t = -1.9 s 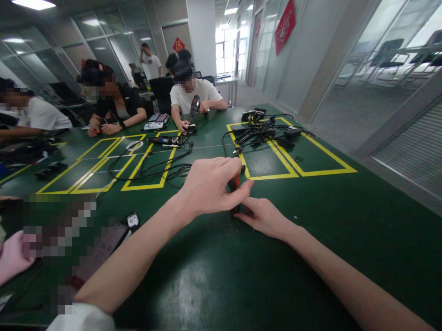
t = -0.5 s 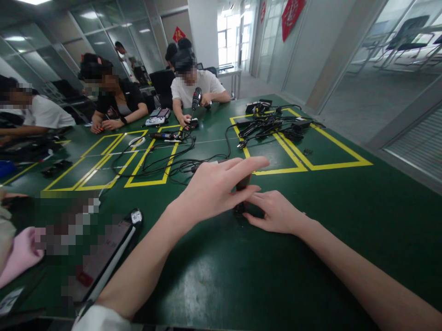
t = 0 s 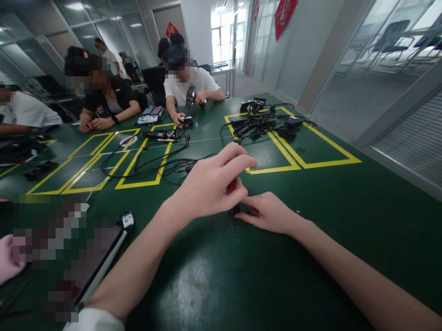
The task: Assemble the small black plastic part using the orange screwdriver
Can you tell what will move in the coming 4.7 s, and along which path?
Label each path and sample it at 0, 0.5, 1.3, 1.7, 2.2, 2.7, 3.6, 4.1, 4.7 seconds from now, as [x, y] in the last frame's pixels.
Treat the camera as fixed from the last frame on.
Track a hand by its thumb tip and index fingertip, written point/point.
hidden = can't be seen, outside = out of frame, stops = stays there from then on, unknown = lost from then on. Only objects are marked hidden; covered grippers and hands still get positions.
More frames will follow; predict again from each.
left hand: [236, 180]/[253, 171] [239, 181]/[257, 175] [244, 181]/[260, 174] [247, 180]/[262, 170] [241, 179]/[261, 169] [243, 184]/[260, 175] [245, 184]/[266, 173] [243, 183]/[262, 173] [239, 185]/[254, 175]

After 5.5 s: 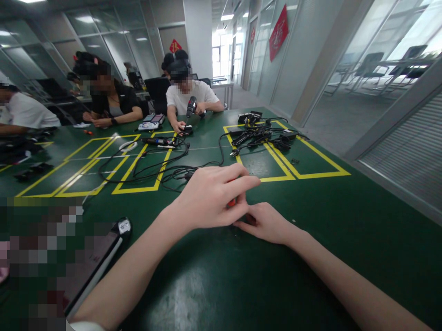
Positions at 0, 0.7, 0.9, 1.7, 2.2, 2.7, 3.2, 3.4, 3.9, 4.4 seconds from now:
orange and black screwdriver: [231, 202] [233, 184] [233, 186] [235, 193] [233, 195] [238, 195] [240, 197] [239, 200] [237, 210] [232, 192]
left hand: [243, 192]/[255, 187] [241, 186]/[256, 182] [243, 192]/[258, 188] [248, 192]/[256, 180] [237, 191]/[249, 179] [242, 192]/[245, 188] [257, 192]/[251, 189] [250, 185]/[254, 188] [263, 178]/[250, 216] [245, 156]/[246, 193]

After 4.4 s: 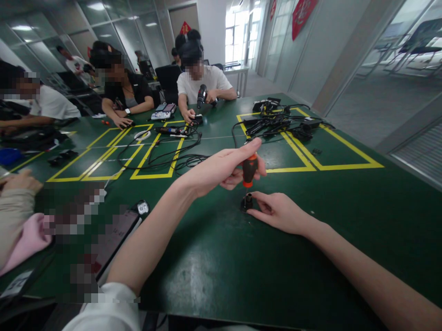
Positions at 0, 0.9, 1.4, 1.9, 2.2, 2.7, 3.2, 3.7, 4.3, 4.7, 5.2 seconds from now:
orange and black screwdriver: [249, 177] [256, 179] [246, 180] [252, 177] [252, 180] [257, 177] [256, 184] [255, 191] [260, 169] [261, 169] [263, 170]
black plastic base with stem: [256, 204] [256, 204] [256, 204] [257, 205] [257, 205] [257, 207] [259, 207] [265, 211] [260, 208] [262, 208] [264, 209]
left hand: [266, 139]/[264, 180] [275, 161]/[262, 170] [280, 157]/[253, 177] [280, 147]/[267, 181] [280, 161]/[262, 173] [273, 170]/[261, 171] [264, 174]/[279, 172] [265, 179]/[279, 175] [263, 174]/[288, 165] [263, 177]/[286, 168] [266, 179]/[290, 170]

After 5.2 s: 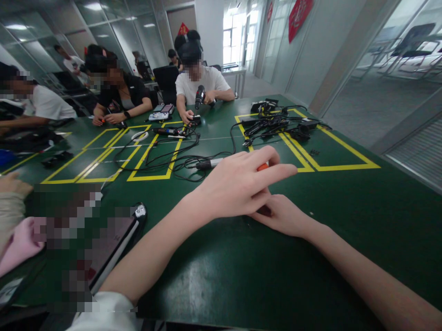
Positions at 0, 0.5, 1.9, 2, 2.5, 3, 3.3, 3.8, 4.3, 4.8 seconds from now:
orange and black screwdriver: [262, 171] [262, 171] [261, 182] [264, 171] [262, 172] [265, 169] [266, 168] [267, 168] [266, 166] [217, 203]
left hand: [265, 180]/[289, 171] [264, 178]/[285, 171] [270, 183]/[288, 175] [267, 180]/[288, 174] [263, 179]/[297, 164] [268, 179]/[293, 167] [268, 179]/[297, 166] [267, 180]/[294, 169] [268, 178]/[294, 169] [226, 192]/[231, 190]
right hand: [247, 212]/[254, 214] [247, 212]/[251, 212] [247, 212]/[251, 212] [247, 212]/[251, 212] [247, 212]/[251, 212] [247, 212]/[251, 212] [247, 213]/[251, 213] [247, 213]/[252, 213] [247, 212]/[251, 212] [246, 212]/[243, 206]

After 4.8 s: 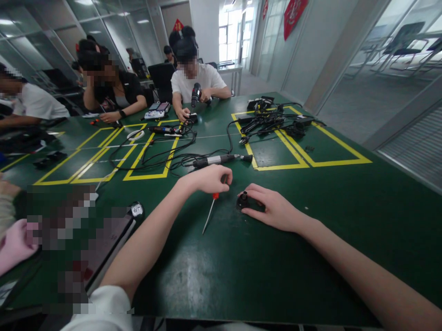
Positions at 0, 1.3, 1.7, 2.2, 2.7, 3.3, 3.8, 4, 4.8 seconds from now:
orange and black screwdriver: [214, 200] [218, 211] stops
black plastic base with stem: [254, 204] [260, 201] [263, 202] [267, 200] [276, 193] [280, 186] [272, 174] [268, 174] [281, 188]
small round black plastic cap: [242, 200] [244, 196] [248, 197] [250, 195] [249, 196] [243, 196] [245, 200] stops
left hand: [223, 189]/[228, 188] [249, 209]/[249, 201] [250, 204]/[251, 200] [254, 200]/[251, 194] [240, 198]/[241, 189] [237, 201]/[239, 196] [240, 203]/[244, 196] [239, 191]/[239, 190] [236, 186]/[237, 189]
right hand: [243, 209]/[240, 203] [251, 207]/[253, 209] [253, 207]/[253, 209] [252, 206]/[262, 201] [267, 198]/[270, 197] [268, 190]/[272, 191] [265, 167]/[262, 176] [255, 179]/[257, 176] [270, 195]/[271, 191]

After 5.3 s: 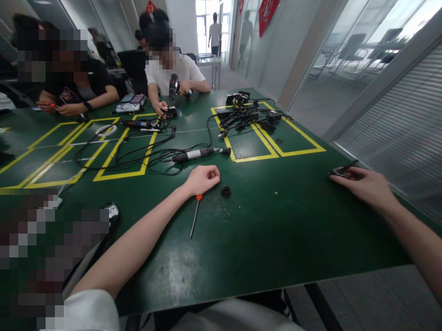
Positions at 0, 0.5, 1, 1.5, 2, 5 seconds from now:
right hand: [327, 174]/[334, 176] [277, 187]/[276, 176] [222, 209]/[222, 204] [266, 178]/[267, 180] [300, 166]/[302, 170] [335, 163]/[342, 157]

